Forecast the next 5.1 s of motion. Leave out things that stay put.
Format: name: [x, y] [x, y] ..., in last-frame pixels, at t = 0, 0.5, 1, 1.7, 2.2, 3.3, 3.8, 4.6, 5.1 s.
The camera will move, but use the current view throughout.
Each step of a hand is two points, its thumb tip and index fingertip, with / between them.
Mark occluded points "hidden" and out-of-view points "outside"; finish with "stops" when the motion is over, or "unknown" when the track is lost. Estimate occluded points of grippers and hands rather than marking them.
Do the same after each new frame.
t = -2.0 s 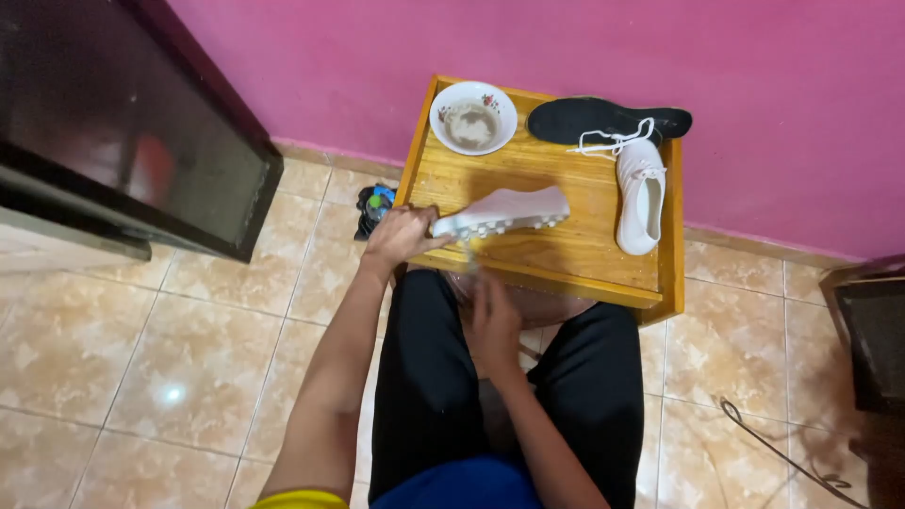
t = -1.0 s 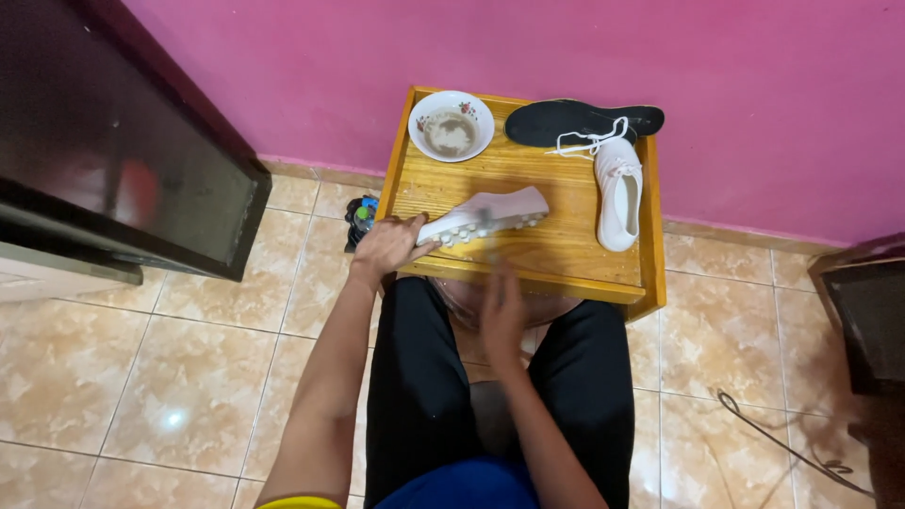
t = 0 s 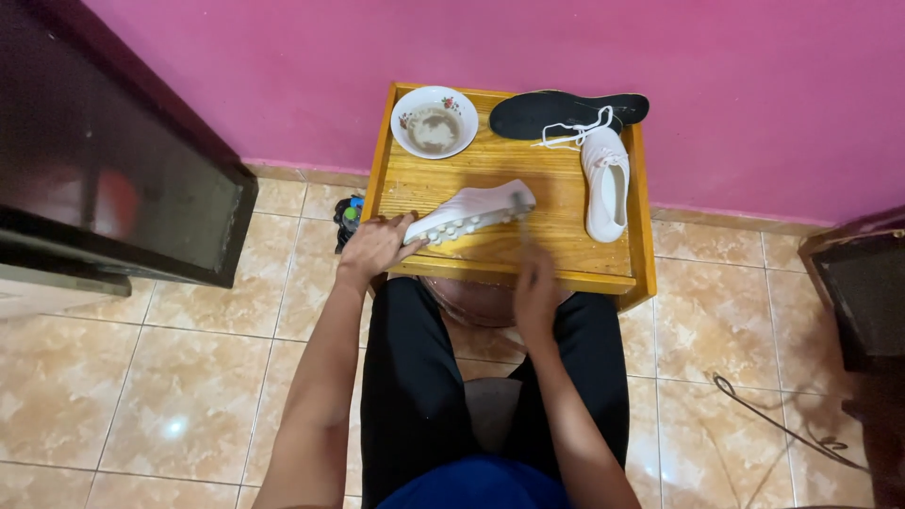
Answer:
toothbrush: [525, 235] [544, 226] [540, 230] [523, 234] [457, 241] [444, 256] [429, 261] [417, 272] [499, 237]
left hand: [420, 241]/[412, 215] [419, 241]/[410, 217] [418, 242]/[412, 217] [419, 240]/[410, 217] [419, 240]/[411, 215] [419, 246]/[402, 229] [419, 249]/[398, 233] [412, 253]/[402, 232] [420, 244]/[410, 220]
right hand: [525, 258]/[529, 248] [553, 246]/[546, 232] [545, 253]/[545, 239] [527, 262]/[529, 247] [459, 272]/[461, 257] [452, 290]/[453, 270] [442, 295]/[441, 273] [434, 302]/[432, 282] [510, 265]/[509, 254]

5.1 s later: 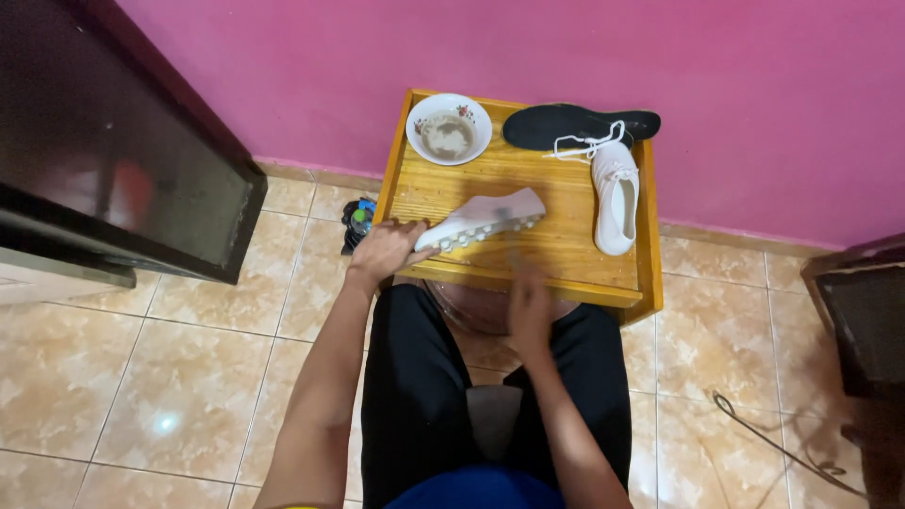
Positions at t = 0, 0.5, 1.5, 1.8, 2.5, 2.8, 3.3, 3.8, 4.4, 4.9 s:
toothbrush: [512, 246] [526, 242] [537, 241] [524, 243] [546, 235] [548, 239] [543, 239] [530, 237] [541, 236] [525, 242]
right hand: [522, 275]/[521, 264] [531, 268]/[530, 250] [542, 266]/[543, 247] [531, 265]/[536, 249] [548, 260]/[549, 245] [549, 265]/[552, 245] [549, 264]/[554, 244] [537, 267]/[541, 249] [548, 263]/[543, 244] [531, 268]/[530, 250]

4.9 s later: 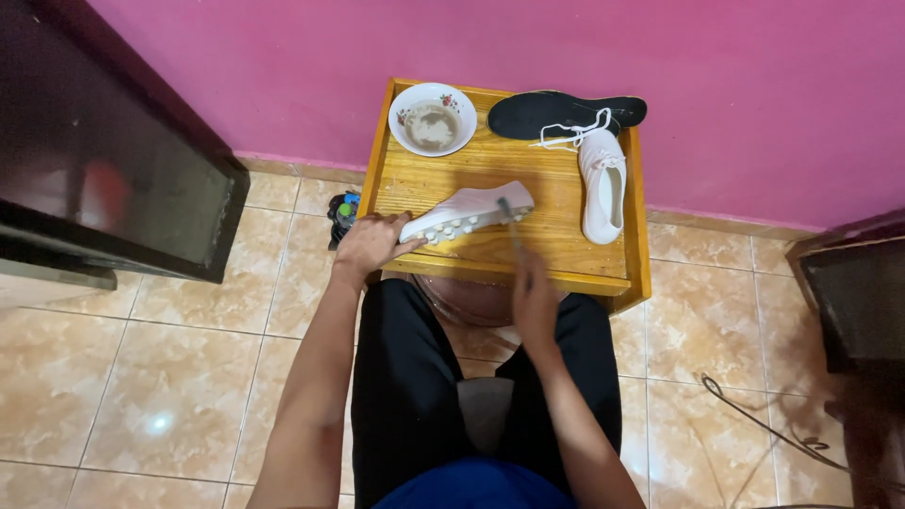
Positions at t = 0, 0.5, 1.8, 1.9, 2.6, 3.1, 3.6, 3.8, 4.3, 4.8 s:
toothbrush: [515, 236] [523, 235] [522, 231] [537, 227] [493, 239] [445, 250] [425, 259] [426, 264] [467, 253] [437, 262]
right hand: [521, 262]/[520, 244] [526, 261]/[527, 242] [527, 258]/[525, 237] [543, 256]/[544, 234] [499, 268]/[501, 253] [455, 287]/[456, 269] [440, 298]/[440, 275] [442, 299]/[440, 276] [468, 285]/[472, 266] [448, 299]/[447, 273]

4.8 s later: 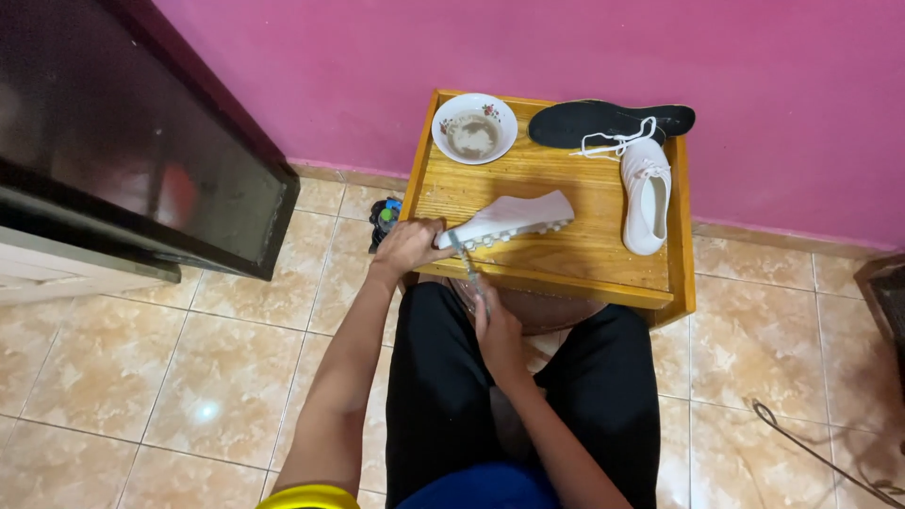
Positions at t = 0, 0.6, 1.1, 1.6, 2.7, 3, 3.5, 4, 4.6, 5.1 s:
toothbrush: [468, 266] [452, 267] [474, 260] [522, 248] [478, 261] [468, 266] [470, 260] [552, 245] [548, 238] [545, 240]
left hand: [454, 252]/[434, 241] [449, 252]/[434, 239] [454, 251]/[441, 229] [452, 249]/[442, 226] [454, 252]/[436, 236] [454, 250]/[433, 239] [454, 250]/[432, 238] [454, 251]/[436, 237] [453, 249]/[444, 226] [452, 248]/[445, 225]
right hand: [478, 302]/[478, 278] [471, 303]/[470, 278] [482, 296]/[483, 273] [525, 279]/[525, 265] [486, 299]/[489, 274] [479, 305]/[481, 275] [483, 298]/[483, 273] [557, 273]/[558, 256] [553, 267]/[558, 253] [555, 269]/[555, 248]

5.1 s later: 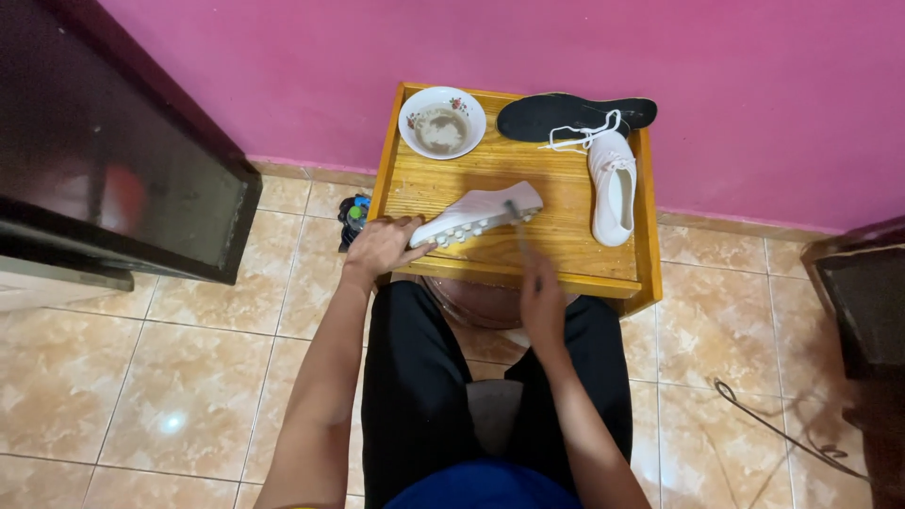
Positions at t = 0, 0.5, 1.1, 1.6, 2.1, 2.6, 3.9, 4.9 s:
white soccer cleat: [475, 212] [475, 215] [474, 215] [475, 213] [474, 213] [476, 211] [471, 212] [462, 190]
toothbrush: [520, 236] [535, 232] [540, 233] [481, 246] [434, 263] [438, 266] [513, 230] [514, 198]
right hand: [531, 265]/[531, 244] [539, 259]/[538, 241] [547, 260]/[544, 239] [489, 276]/[491, 255] [451, 299]/[450, 275] [451, 299]/[451, 279] [521, 257]/[523, 243] [529, 225]/[523, 208]

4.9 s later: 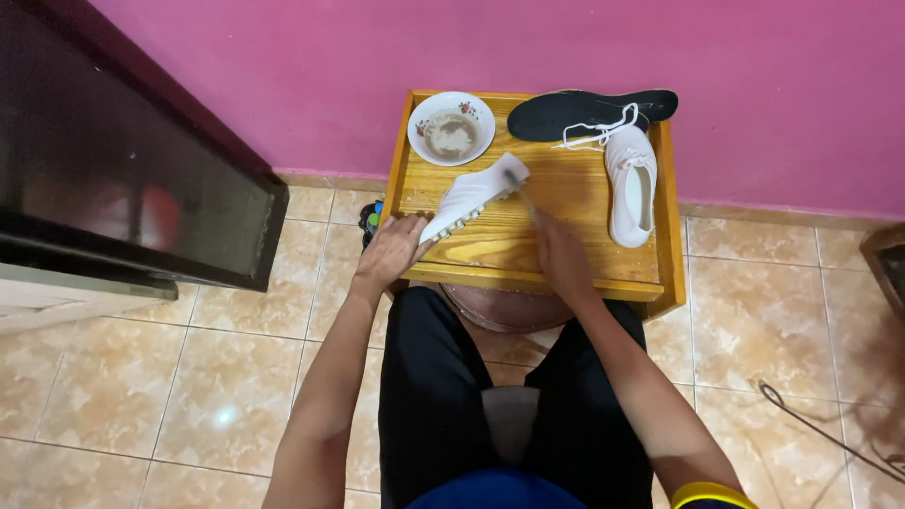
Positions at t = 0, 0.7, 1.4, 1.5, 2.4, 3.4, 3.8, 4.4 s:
toothbrush: [526, 201] [514, 210] [536, 194] [524, 199] [538, 197] [507, 214] [513, 211] [519, 203]
left hand: [436, 240]/[422, 231] [430, 238]/[428, 215] stops
right hand: [542, 229]/[536, 211] [530, 237]/[527, 224] [549, 226]/[544, 206] [541, 229]/[534, 213] [547, 228]/[543, 210] [525, 240]/[518, 219] [526, 239]/[524, 232] [534, 237]/[530, 220]

